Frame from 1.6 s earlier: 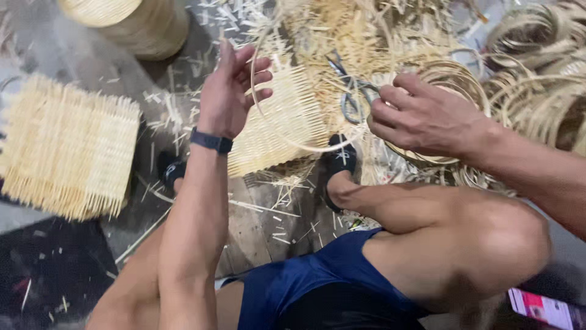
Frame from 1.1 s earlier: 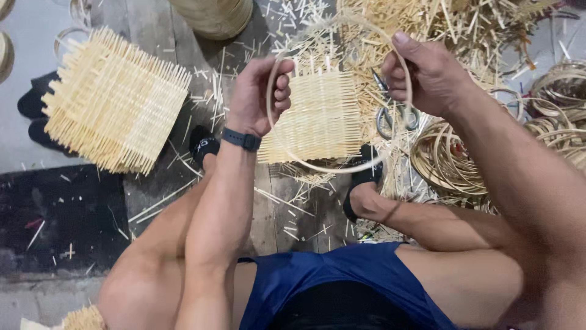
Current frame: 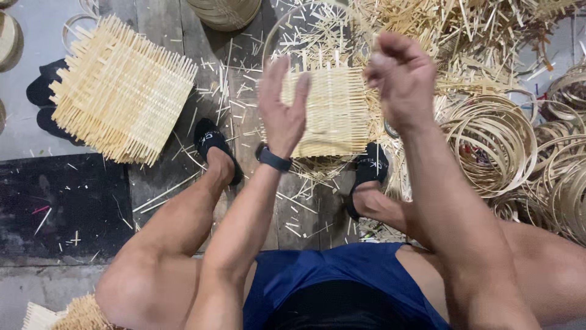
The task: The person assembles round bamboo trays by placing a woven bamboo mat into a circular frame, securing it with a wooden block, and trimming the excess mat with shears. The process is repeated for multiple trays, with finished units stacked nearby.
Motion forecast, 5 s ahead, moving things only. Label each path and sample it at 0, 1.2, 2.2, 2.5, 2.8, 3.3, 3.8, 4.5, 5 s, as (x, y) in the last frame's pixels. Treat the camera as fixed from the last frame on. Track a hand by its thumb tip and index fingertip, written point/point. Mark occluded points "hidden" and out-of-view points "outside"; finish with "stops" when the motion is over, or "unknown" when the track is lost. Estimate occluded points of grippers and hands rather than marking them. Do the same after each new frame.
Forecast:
thin bamboo hoop: (322, 78) (316, 115) (320, 122) (317, 122) (312, 102) (314, 118) stops
left hand: (305, 77)/(283, 51) (279, 86)/(269, 103) (275, 88)/(282, 106) (270, 84)/(279, 101) (260, 89)/(267, 87) (276, 119)/(271, 116) (277, 108)/(272, 112) (281, 111)/(277, 111) (285, 101)/(279, 89)
right hand: (372, 57)/(373, 41) (350, 70)/(367, 93) (352, 76)/(365, 90) (345, 77)/(365, 100) (355, 100)/(360, 96) (350, 114)/(352, 104) (346, 103)/(350, 96) (346, 102)/(352, 96) (303, 154)/(305, 107)

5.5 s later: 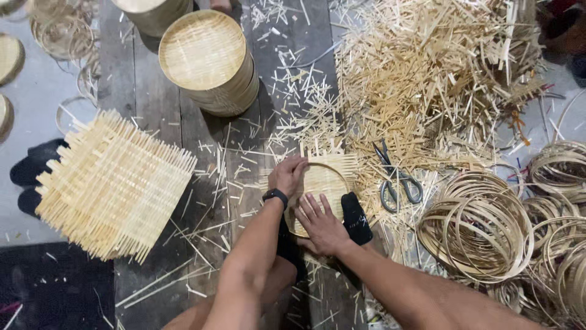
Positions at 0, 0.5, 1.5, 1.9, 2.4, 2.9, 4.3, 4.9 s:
metal shears: (395, 180) (395, 180) (395, 180) (395, 180) (395, 180) (394, 183) (356, 192) (361, 191)
left hand: (308, 159)/(308, 154) (309, 166)/(308, 158) (304, 159)/(302, 162) (299, 155)/(296, 158) (313, 172)/(293, 163) (293, 231)/(299, 215) (333, 204)/(313, 177) (326, 218)/(322, 184)
right hand: (299, 243)/(295, 207) (300, 231)/(293, 208) (312, 161)/(311, 163) (314, 156)/(322, 173) (347, 154)/(353, 151) (393, 182)/(394, 181) (364, 202)/(375, 196) (361, 197)/(374, 187)

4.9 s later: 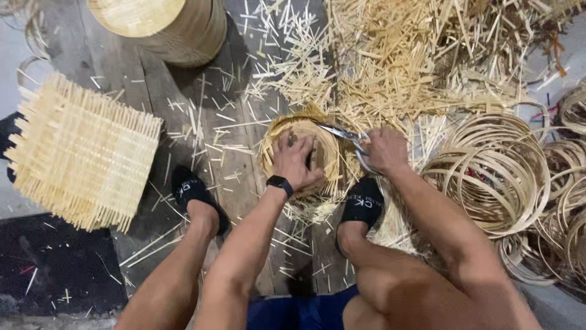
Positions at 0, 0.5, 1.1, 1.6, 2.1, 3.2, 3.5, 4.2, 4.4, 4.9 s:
metal shears: (355, 142) (346, 137) (356, 145) (353, 139) (344, 136) (357, 141) (348, 140) stops
left hand: (319, 173)/(313, 135) (321, 173)/(301, 127) (319, 169)/(290, 133) (316, 177)/(300, 134) (300, 189)/(309, 141) (317, 184)/(310, 148) (312, 184)/(307, 148) (309, 184)/(306, 133) (317, 177)/(299, 134) (303, 181)/(311, 142)
right hand: (358, 147)/(373, 135) (356, 150)/(372, 131) (359, 147)/(372, 136) (358, 147)/(374, 129) (354, 150)/(369, 130) (361, 144)/(372, 133) (354, 145)/(371, 143) (346, 150)/(364, 129) (352, 146)/(364, 133) (353, 145)/(365, 131)

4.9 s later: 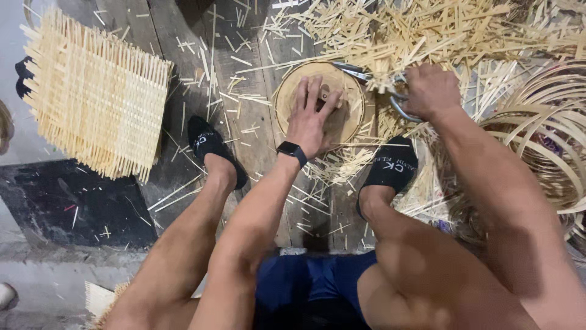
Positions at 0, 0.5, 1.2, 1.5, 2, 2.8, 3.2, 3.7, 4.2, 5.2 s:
thin bamboo hoop: (320, 105) (322, 109) (337, 120) (335, 119) (335, 117) (329, 110) (321, 101) (333, 97) (294, 97) outside
woven bamboo mat: (320, 105) (322, 109) (337, 120) (335, 119) (335, 117) (329, 110) (321, 101) (333, 97) (294, 97) outside
round wooden block with handle: (320, 105) (322, 109) (337, 120) (337, 120) (334, 118) (330, 111) (327, 108) (357, 109) (382, 132) (374, 131)
metal shears: (385, 84) (410, 86) (445, 76) stops
left hand: (328, 135)/(340, 89) (327, 141)/(344, 103) (344, 69)/(337, 68) (323, 56)/(321, 53) (300, 110)/(296, 111) (313, 136)/(314, 131) (304, 126)/(304, 119) (307, 99)/(309, 91) (322, 99)/(297, 74) outside
right hand: (392, 94)/(409, 76) (409, 87)/(427, 87) (365, 98)/(372, 103) (368, 105)/(379, 106) (373, 121)/(376, 122) (363, 129)/(365, 136) (364, 118)/(368, 112) (373, 116)/(372, 97) (412, 135)/(389, 118) (402, 127)/(383, 112)

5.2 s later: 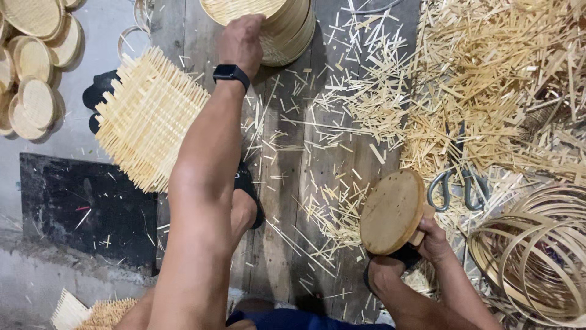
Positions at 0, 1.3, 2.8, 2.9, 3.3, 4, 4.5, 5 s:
thin bamboo hoop: (245, 4) outside outside outside hidden hidden hidden hidden
woven bamboo mat: (245, 4) outside outside outside hidden hidden hidden hidden
round wooden block with handle: (393, 213) (351, 185) (351, 185) (351, 185) (351, 185) (351, 185) hidden hidden
woven bamboo mat: (151, 119) (151, 119) (151, 119) (151, 119) (151, 119) (146, 106) (354, 185) (355, 186)
left hand: (253, 23)/(267, 10) (339, 86)/(351, 64) (266, 28)/(265, 9) (275, 66)/(278, 47) (214, 158)/(179, 119) (173, 135)/(170, 129) (336, 220)/(339, 204) (316, 185)/(308, 170)
right hand: (418, 214)/(401, 196) (412, 243)/(406, 247) unknown

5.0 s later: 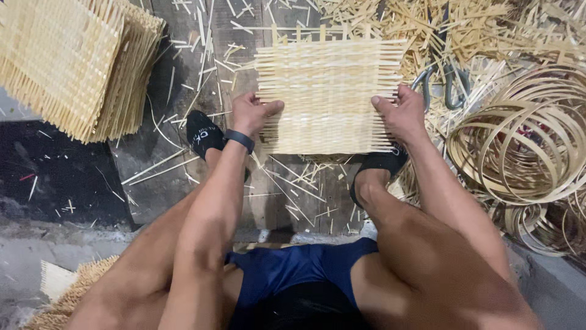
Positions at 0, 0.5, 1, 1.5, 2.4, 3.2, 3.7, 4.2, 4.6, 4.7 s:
woven bamboo mat: (330, 94) (328, 92) (319, 104) (323, 101) stops
thin bamboo hoop: hidden hidden hidden (562, 158) (362, 40) (400, 191) (351, 79) (321, 60) (328, 96) (329, 95)
left hand: (286, 99)/(275, 84) (314, 149)/(336, 117) (310, 162)/(329, 127) (320, 156)/(329, 117) (257, 38)/(280, 40) (324, 63)/(338, 132) (230, 22)/(260, 38) (231, 45)/(249, 34) (281, 94)/(276, 82) (281, 94)/(275, 84)
right hand: (373, 98)/(375, 88) (372, 102)/(375, 95) (382, 114)/(394, 104) (506, 194)/(513, 197) (388, 151)/(396, 120) (339, 113)/(349, 105) (485, 25)/(425, 45) (398, 71)/(401, 63) (377, 88)/(383, 83) (377, 90)/(383, 84)

